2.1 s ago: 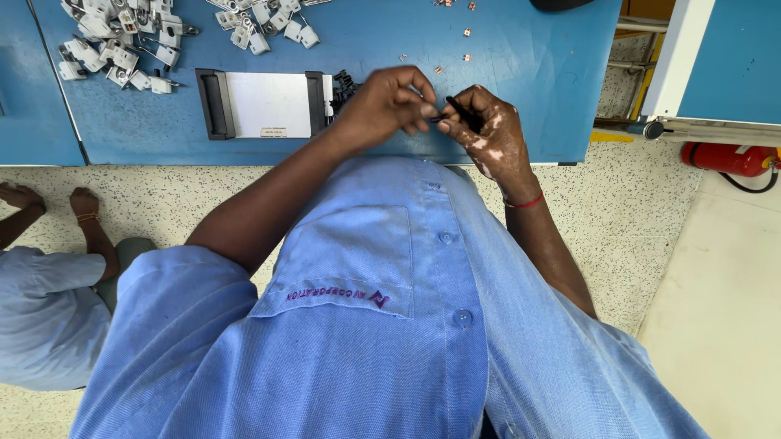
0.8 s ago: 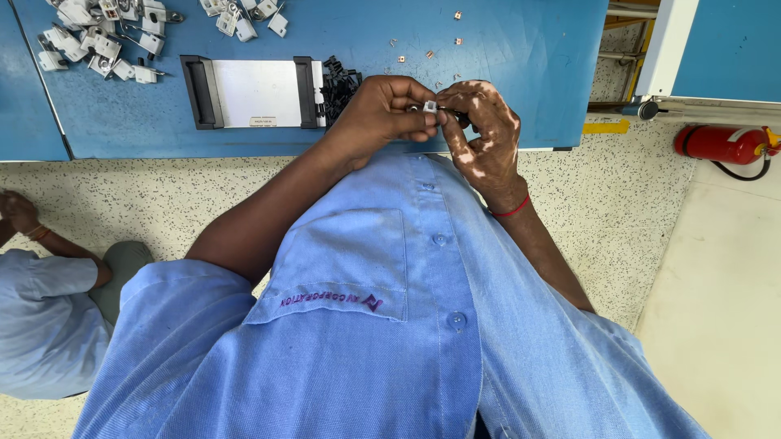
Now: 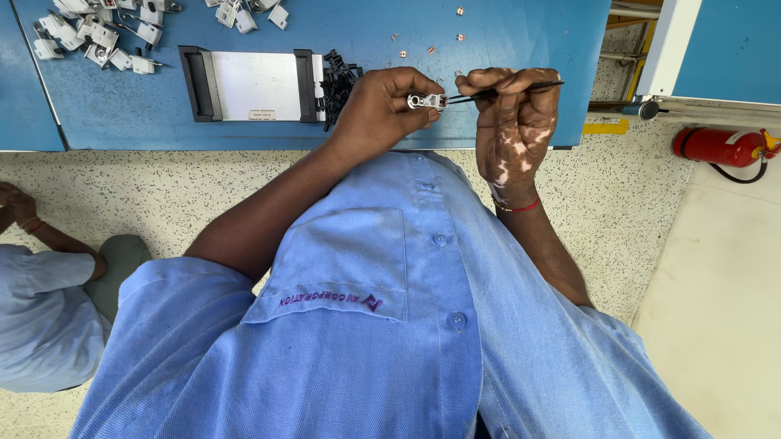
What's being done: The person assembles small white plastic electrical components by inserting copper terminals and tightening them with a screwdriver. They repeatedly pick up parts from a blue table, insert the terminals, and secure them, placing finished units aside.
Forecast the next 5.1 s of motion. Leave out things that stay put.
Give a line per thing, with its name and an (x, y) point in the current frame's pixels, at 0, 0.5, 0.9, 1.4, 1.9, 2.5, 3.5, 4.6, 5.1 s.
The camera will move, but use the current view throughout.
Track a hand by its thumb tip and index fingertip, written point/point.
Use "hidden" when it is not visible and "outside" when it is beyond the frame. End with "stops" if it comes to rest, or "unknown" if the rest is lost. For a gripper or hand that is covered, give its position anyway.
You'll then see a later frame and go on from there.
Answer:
black tweezers: (500, 91) (514, 87) (473, 90) (483, 102) (480, 116) (476, 117) (475, 130) (472, 107) (506, 100)
white plastic housing: (426, 101) (266, 20) hidden hidden hidden hidden hidden hidden hidden
left hand: (436, 114)/(441, 95) (269, 33)/(269, 13) (282, 54)/(287, 33) (360, 86)/(364, 83) (428, 114)/(434, 113) (430, 103)/(433, 110) (288, 26)/outside (439, 115)/(444, 94) (442, 117)/(447, 97)
right hand: (510, 93)/(507, 87) (519, 72)/(520, 53) (463, 96)/(470, 87) (465, 105)/(473, 104) (452, 115)/(460, 106) (438, 122)/(458, 107) (463, 123)/(470, 120) (446, 111)/(453, 87) (507, 101)/(504, 95)

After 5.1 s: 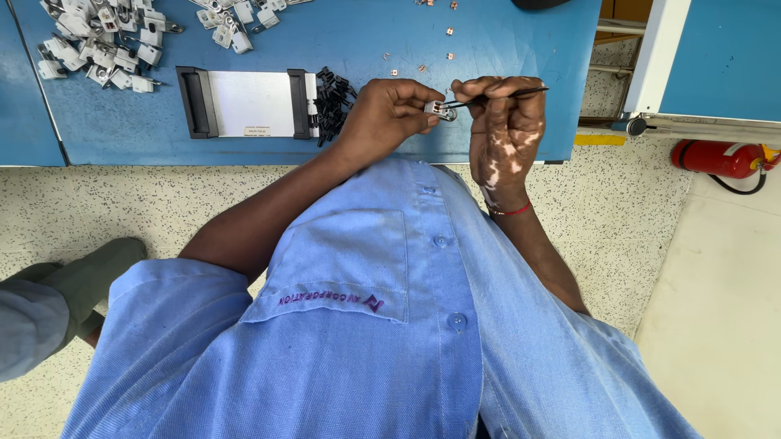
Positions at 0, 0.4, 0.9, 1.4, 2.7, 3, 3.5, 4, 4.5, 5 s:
black tweezers: (494, 98) (502, 91) (463, 89) (491, 101) (474, 118) (472, 117) (477, 110) (461, 108) (491, 85) (473, 104)
white plastic housing: (439, 111) (380, 85) hidden hidden hidden hidden hidden hidden hidden hidden
white plastic housing: hidden hidden hidden hidden (284, 8) (284, 30) (295, 24) (407, 97) (416, 104) (411, 122)
small black plastic insert: hidden hidden hidden hidden hidden hidden (460, 108) (433, 98) hidden hidden
left hand: (435, 118)/(440, 99) (376, 96)/(384, 79) (289, 43)/(294, 34) (368, 88)/(377, 76) (290, 15)/(267, 11) (288, 36)/(272, 30) (299, 34)/(286, 21) (416, 110)/(416, 93) (423, 117)/(426, 100) (420, 134)/(425, 117)
right hand: (496, 98)/(493, 93) (504, 88)/(498, 82) (456, 93)/(463, 86) (473, 98)/(476, 98) (459, 114)/(474, 114) (457, 113)/(471, 115) (459, 105)/(470, 102) (440, 99)/(442, 92) (492, 84)/(489, 78) (476, 107)/(465, 107)

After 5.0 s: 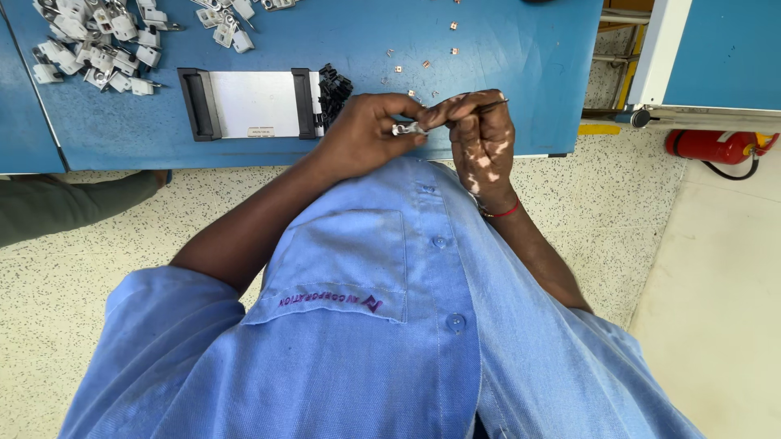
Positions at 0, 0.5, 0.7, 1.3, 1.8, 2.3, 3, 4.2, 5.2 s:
black tweezers: (470, 110) (450, 87) (445, 93) (482, 100) (458, 115) (482, 110) (474, 105) (459, 104) (464, 116)
white plastic housing: (409, 128) (114, 16) hidden hidden hidden hidden hidden hidden hidden
white plastic housing: hidden hidden hidden hidden hidden hidden (301, 51) (429, 108) (421, 111)
small black plastic insert: hidden hidden hidden hidden (426, 107) (465, 103) (458, 109) hidden hidden
left hand: (418, 140)/(423, 123) (136, 6)/outside (294, 58)/(289, 39) (350, 92)/(349, 81) (418, 114)/(420, 105) (319, 48)/(299, 41) (310, 57)/(299, 44) (427, 120)/(434, 99) (423, 119)/(428, 102)
right hand: (473, 113)/(462, 113) (440, 101)/(453, 84) (438, 102)/(448, 92) (463, 105)/(466, 101) (428, 111)/(434, 97) (465, 97)/(469, 102) (459, 103)/(463, 104) (428, 103)/(440, 92) (460, 111)/(457, 111)

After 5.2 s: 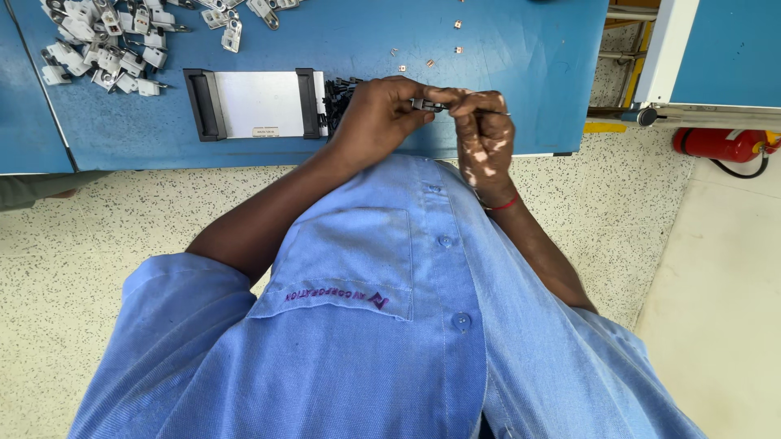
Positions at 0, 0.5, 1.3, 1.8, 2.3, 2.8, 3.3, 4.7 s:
black tweezers: (470, 111) (448, 103) (474, 163) (445, 117) (438, 121) (463, 120) (484, 109) (474, 102)
white plastic housing: (425, 105) (124, 3) hidden hidden hidden hidden hidden hidden
white plastic housing: hidden hidden hidden hidden hidden (267, 12) (381, 68) (417, 105)
small black plastic insert: hidden hidden hidden (416, 103) (418, 120) (440, 114) (462, 108) hidden
left hand: (427, 114)/(432, 96) (142, 14)/outside (377, 113)/(376, 107) (405, 101)/(414, 97) (409, 118)/(405, 112) (286, 14)/outside (383, 81)/(388, 60) (417, 112)/(423, 95)
right hand: (466, 105)/(462, 105) (435, 118)/(443, 96) (453, 175)/(446, 170) (425, 118)/(428, 103) (418, 124)/(423, 109) (454, 118)/(464, 119) (466, 102)/(469, 105) (479, 104)/(474, 99)

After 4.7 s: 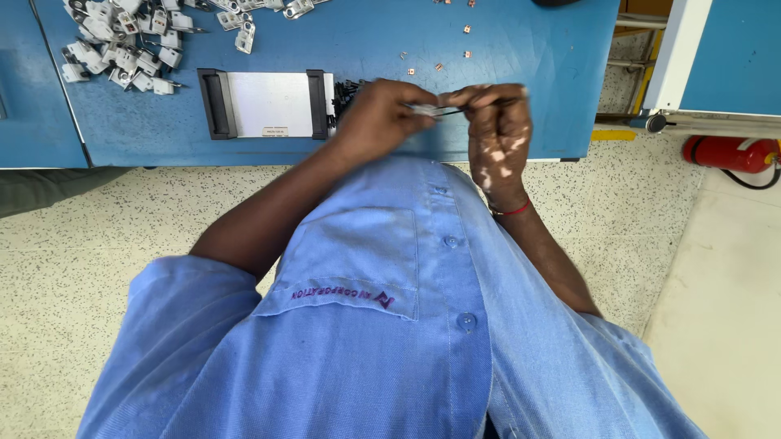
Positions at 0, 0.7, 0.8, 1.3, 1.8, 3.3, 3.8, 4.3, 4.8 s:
black tweezers: (478, 106) (450, 112) (462, 113) (499, 106) (467, 111) (502, 95) (515, 103) (505, 100) (441, 97)
white plastic housing: hidden hidden hidden hidden hidden (439, 106) (439, 109) (403, 96) hidden
small black plastic insert: hidden hidden hidden (420, 81) (446, 106) hidden hidden hidden hidden
left hand: (422, 116)/(428, 100) (348, 89)/(366, 78) (355, 87)/(368, 78) (421, 89)/(427, 82) (439, 113)/(436, 105) (449, 117)/(450, 102) (452, 121)/(453, 106) (405, 108)/(408, 94) (303, 76)/(302, 64)
right hand: (483, 108)/(478, 103) (443, 119)/(453, 111) (451, 121)/(461, 114) (477, 107)/(480, 105) (451, 106)/(457, 102) (495, 98)/(489, 86) (512, 104)/(517, 98) (497, 100)/(496, 97) (434, 108)/(447, 94)

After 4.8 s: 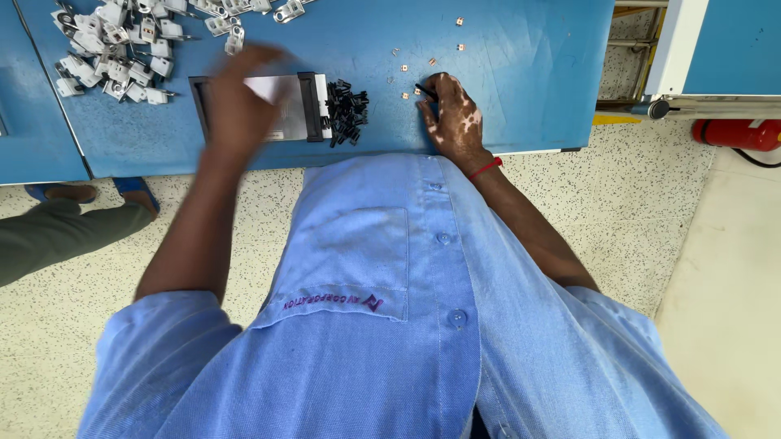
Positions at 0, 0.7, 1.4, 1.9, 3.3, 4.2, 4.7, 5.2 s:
black tweezers: (427, 91) (446, 162) (429, 172) (427, 156) (440, 117) (441, 95) (427, 110) (450, 87)
white plastic housing: hidden hidden hidden hidden hidden (366, 92) (387, 105) (389, 104)
small black plastic insert: hidden hidden hidden hidden hidden (416, 96) (402, 104) hidden
left hand: (281, 80)/(278, 68) (348, 132)/(352, 131) (354, 133)/(358, 129) (360, 123)/(362, 120) (345, 100)/(355, 90) (377, 100)/(369, 83) (403, 117)/(399, 101) (404, 118)/(398, 101)
right hand: (420, 103)/(432, 88) (429, 179)/(426, 174) (421, 190)/(419, 182) (410, 175)/(415, 171) (430, 113)/(443, 112) (422, 94)/(425, 91) (403, 106)/(406, 94) (454, 85)/(458, 78)

